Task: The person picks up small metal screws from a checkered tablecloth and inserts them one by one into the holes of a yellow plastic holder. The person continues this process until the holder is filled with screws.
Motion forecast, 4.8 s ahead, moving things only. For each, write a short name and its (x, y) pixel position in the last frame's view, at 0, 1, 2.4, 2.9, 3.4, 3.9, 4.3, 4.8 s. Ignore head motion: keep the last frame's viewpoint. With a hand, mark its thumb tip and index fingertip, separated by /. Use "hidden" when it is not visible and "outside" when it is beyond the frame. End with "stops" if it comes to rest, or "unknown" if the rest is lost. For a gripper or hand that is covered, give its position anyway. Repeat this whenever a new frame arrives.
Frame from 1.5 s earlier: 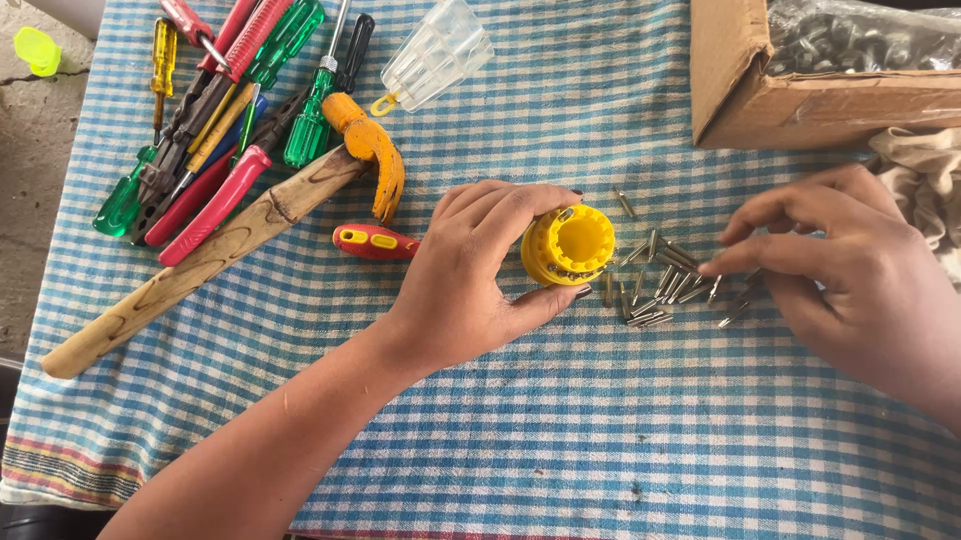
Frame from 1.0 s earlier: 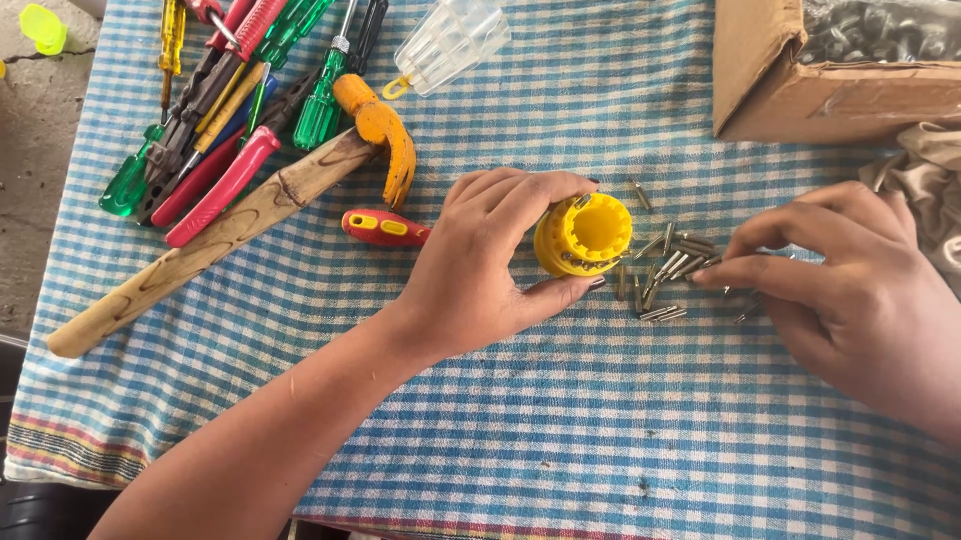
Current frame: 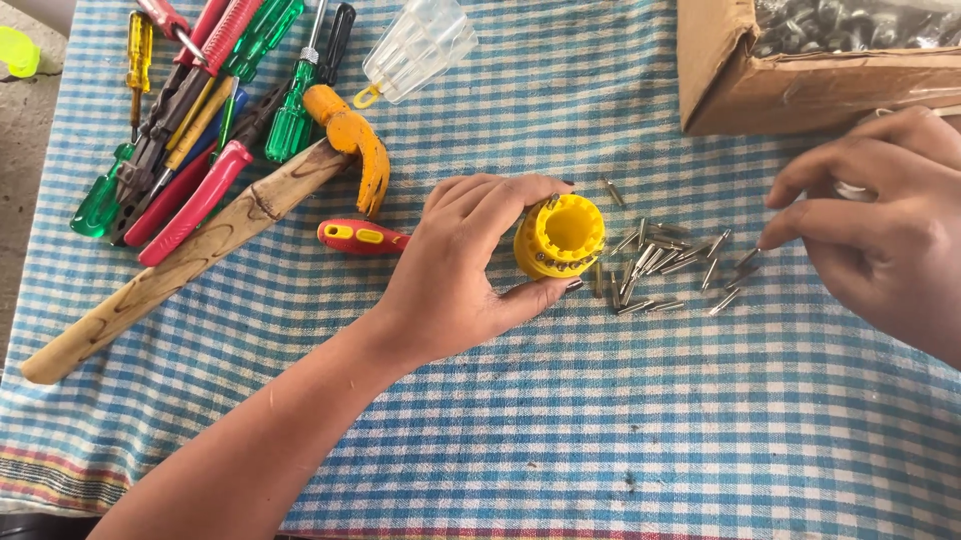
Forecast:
yellow plastic bit holder: (560, 237) (608, 316) (621, 351) (587, 271) (583, 273) (590, 290) (596, 303) (612, 349)
small metal bit: (749, 256) (672, 310) (675, 354) hidden hidden hidden hidden hidden
small metal bit: hidden hidden hidden hidden hidden hidden (740, 227) (733, 257)
left hand: (570, 288)/(562, 194) (606, 369)/(618, 277) (618, 387)/(652, 310) (598, 324)/(606, 214) (602, 330)/(608, 215) (603, 346)/(632, 242) (598, 353)/(636, 260) (613, 415)/(667, 330)
right hand: (808, 215)/(774, 232) (708, 314)/(724, 299) (710, 396)/(724, 371) (791, 205)/(782, 195) (779, 245)/(760, 231) (743, 252)/(722, 231) (770, 215)/(767, 207) (761, 265)/(788, 235)

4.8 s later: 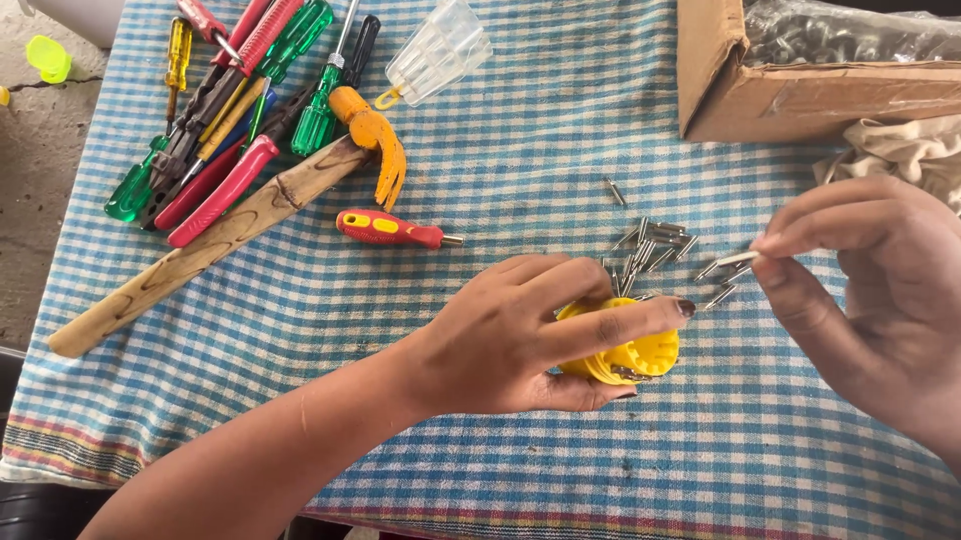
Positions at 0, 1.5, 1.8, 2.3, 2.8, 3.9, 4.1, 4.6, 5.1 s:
yellow plastic bit holder: (622, 342) (627, 354) (625, 351) (617, 357) (614, 341) (603, 332) (575, 299) (570, 280) (587, 276)
small metal bit: (686, 247) (686, 247) (686, 247) (691, 261) (727, 266) hidden hidden hidden hidden
left hand: (621, 408)/(675, 320) (620, 421)/(674, 322) (626, 410)/(670, 322) (615, 424)/(678, 306) (620, 400)/(665, 286) (613, 387)/(650, 309) (607, 342)/(608, 246) (591, 320)/(613, 218) (596, 329)/(631, 226)
right hand: (763, 266)/(788, 237) (765, 230)/(755, 215) (719, 274)/(703, 247) (713, 280)/(719, 265) (739, 280)/(740, 242) (733, 281)/(716, 261) (784, 204)/(766, 199) (776, 232)/(765, 227) (749, 271)/(758, 260)

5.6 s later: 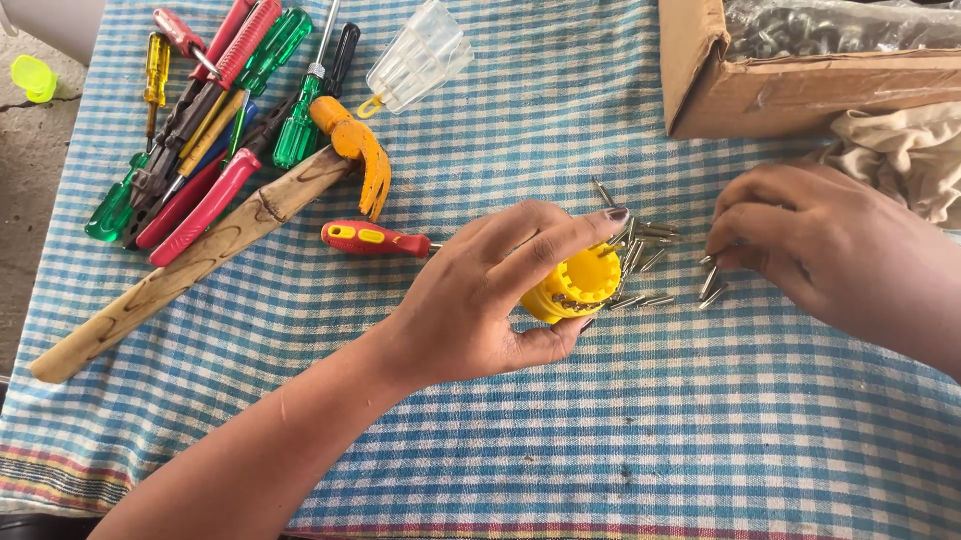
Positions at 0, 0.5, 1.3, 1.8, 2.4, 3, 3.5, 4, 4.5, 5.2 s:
yellow plastic bit holder: (574, 280) (587, 309) (598, 322) (596, 327) (594, 329) (592, 322) (593, 328) (591, 329) (610, 341) (611, 344)
small metal bit: (706, 260) (691, 273) (657, 303) (633, 303) hidden hidden hidden hidden hidden hidden
small metal bit: hidden (702, 279) (702, 279) (702, 279) (702, 279) (702, 279) (702, 279) (706, 272) (654, 329) hidden
left hand: (584, 333)/(609, 226) (603, 356)/(637, 271) (615, 383)/(635, 252) (607, 382)/(636, 269) (609, 380)/(638, 256) (610, 379)/(628, 249) (605, 380)/(629, 258) (603, 381)/(623, 256) (614, 398)/(636, 272) (619, 397)/(641, 275)
right hand: (727, 258)/(718, 250) (785, 168)/(784, 148) (679, 319)/(690, 291) (680, 322)/(662, 302) (755, 231)/(735, 222) (730, 241)/(728, 237) (745, 257)/(727, 249) (732, 252)/(715, 242) (708, 330)/(704, 297) (771, 211)/(750, 231)

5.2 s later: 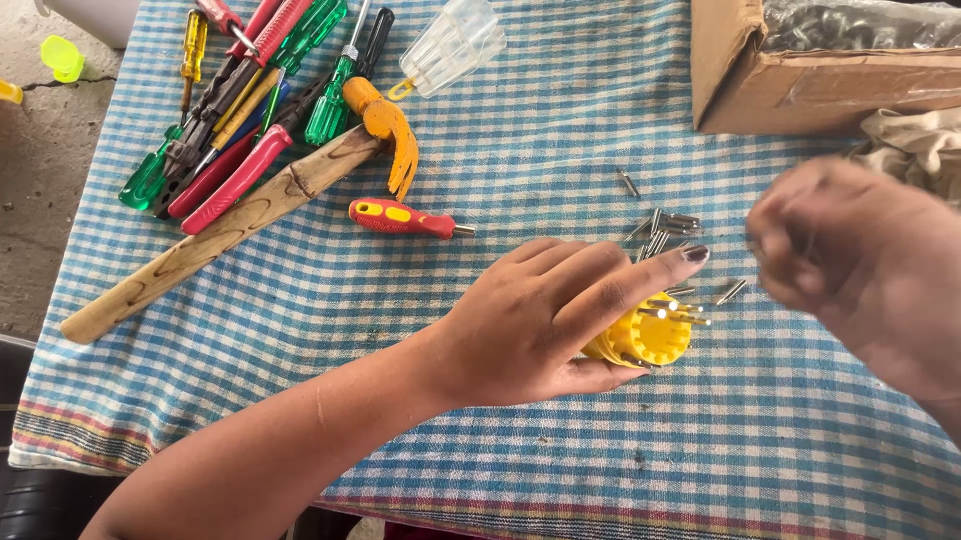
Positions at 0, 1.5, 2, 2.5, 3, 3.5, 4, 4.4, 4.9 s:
yellow plastic bit holder: (643, 332) (649, 326) (657, 330) (620, 294) stops
small metal bit: hidden (690, 321) (697, 328) (756, 234) (749, 246) (737, 248) (747, 250) (763, 246) (772, 229)
left hand: (645, 387)/(680, 261) (660, 312)/(654, 281) (651, 304)/(640, 286) (629, 336)/(622, 251) (631, 335)/(623, 248) stops
right hand: (808, 205)/(784, 226) (700, 330)/(724, 323) (699, 338)/(725, 327) (793, 250)/(754, 175) (754, 256)/(724, 230) (764, 244)/(717, 220) (748, 252)/(708, 244) (778, 220)/(738, 219) (765, 221)/(749, 205)

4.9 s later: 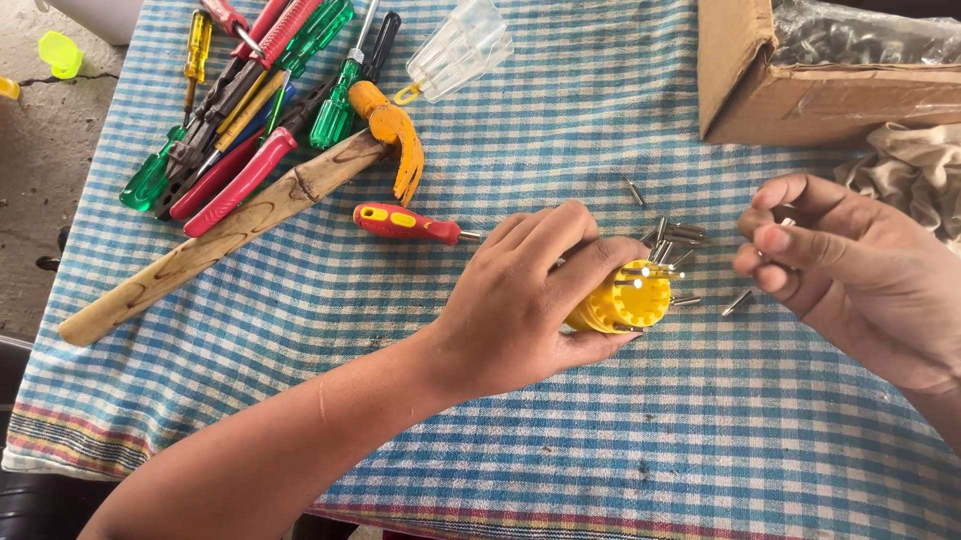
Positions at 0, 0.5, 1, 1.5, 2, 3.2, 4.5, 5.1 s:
yellow plastic bit holder: (623, 297) (637, 314) (647, 326) (649, 329) (643, 313) (635, 303) stops
small metal bit: (778, 234) (696, 303) (691, 325) (694, 319) (688, 295) (686, 328) (686, 322) (685, 319)
left hand: (632, 341)/(638, 251) (628, 354)/(668, 271) (641, 352)/(678, 289) (638, 355)/(674, 289) (631, 356)/(671, 262) (625, 355)/(660, 250) stops
right hand: (771, 226)/(755, 209) (736, 308)/(733, 299) (711, 345)/(755, 324) (715, 340)/(751, 287) (710, 319)/(729, 303) (707, 357)/(725, 333) (703, 349)/(716, 328) (706, 345)/(712, 322)

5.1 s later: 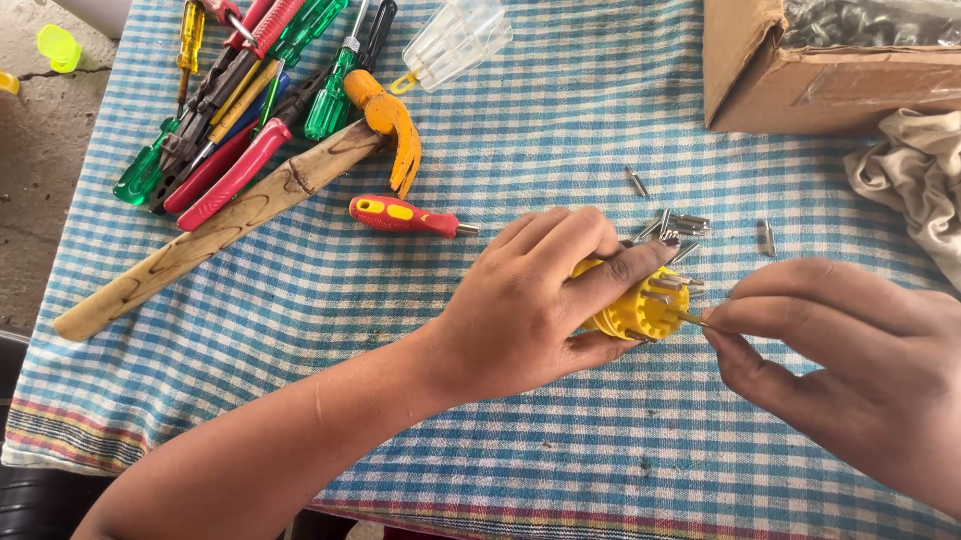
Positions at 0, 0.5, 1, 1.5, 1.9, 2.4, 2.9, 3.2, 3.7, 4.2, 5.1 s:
yellow plastic bit holder: (638, 303) (644, 312) (638, 304) (637, 304) (638, 307) (634, 299) (647, 319) (646, 326) (645, 323) (646, 324) (625, 294)
small metal bit: hidden hidden hidden hidden hidden hidden hidden (734, 301) (711, 301) (710, 301) hidden
left hand: (630, 352)/(669, 250) (625, 350)/(678, 262) (629, 349)/(667, 250) (629, 349)/(671, 253) (629, 349)/(671, 253) (627, 347)/(669, 248) (637, 376)/(661, 276) (642, 389)/(658, 283) (644, 388)/(656, 278) (645, 389)/(658, 283) (641, 357)/(639, 247)
right hand: (710, 343)/(717, 320) (714, 323)/(730, 299) (723, 341)/(736, 316) (730, 337)/(733, 312) (711, 325)/(724, 307) (780, 263)/(736, 230) (779, 255)/(749, 258) (755, 310)/(742, 277) (734, 317)/(737, 294) (728, 317)/(741, 298) (793, 254)/(767, 238)

